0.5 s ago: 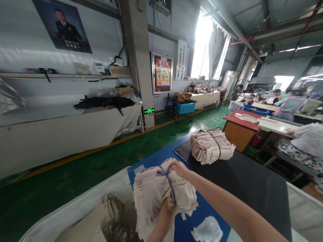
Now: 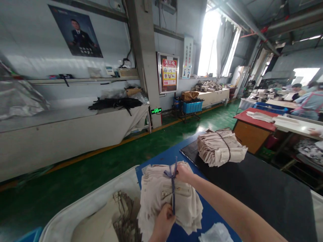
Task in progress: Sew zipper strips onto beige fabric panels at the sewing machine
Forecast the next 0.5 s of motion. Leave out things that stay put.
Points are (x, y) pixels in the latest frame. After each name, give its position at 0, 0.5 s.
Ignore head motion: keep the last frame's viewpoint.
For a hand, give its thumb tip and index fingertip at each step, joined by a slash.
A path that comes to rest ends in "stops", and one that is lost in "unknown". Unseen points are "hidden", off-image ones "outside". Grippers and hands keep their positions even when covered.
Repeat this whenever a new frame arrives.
left hand: (172, 219)/(174, 215) (173, 187)/(168, 174)

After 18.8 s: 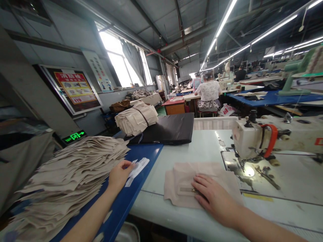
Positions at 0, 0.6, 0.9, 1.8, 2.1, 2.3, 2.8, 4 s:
beige fabric panel with zipper: (200, 186) (198, 185) (188, 179) (190, 179) (188, 177) (189, 176) (188, 175) (186, 173)
single white label strip: (134, 163) (125, 160) (163, 168) (228, 167) (231, 176) (236, 176) stops
left hand: (135, 164)/(131, 167) (127, 162)/(124, 165) (167, 166)/(166, 168) (225, 170)/(228, 173) (223, 175)/(228, 179) (224, 174)/(233, 176) stops
right hand: (196, 196)/(190, 186) (197, 195)/(190, 185) (190, 192)/(187, 179) (240, 213)/(229, 190) (243, 215)/(231, 190) (246, 207)/(236, 191) stops

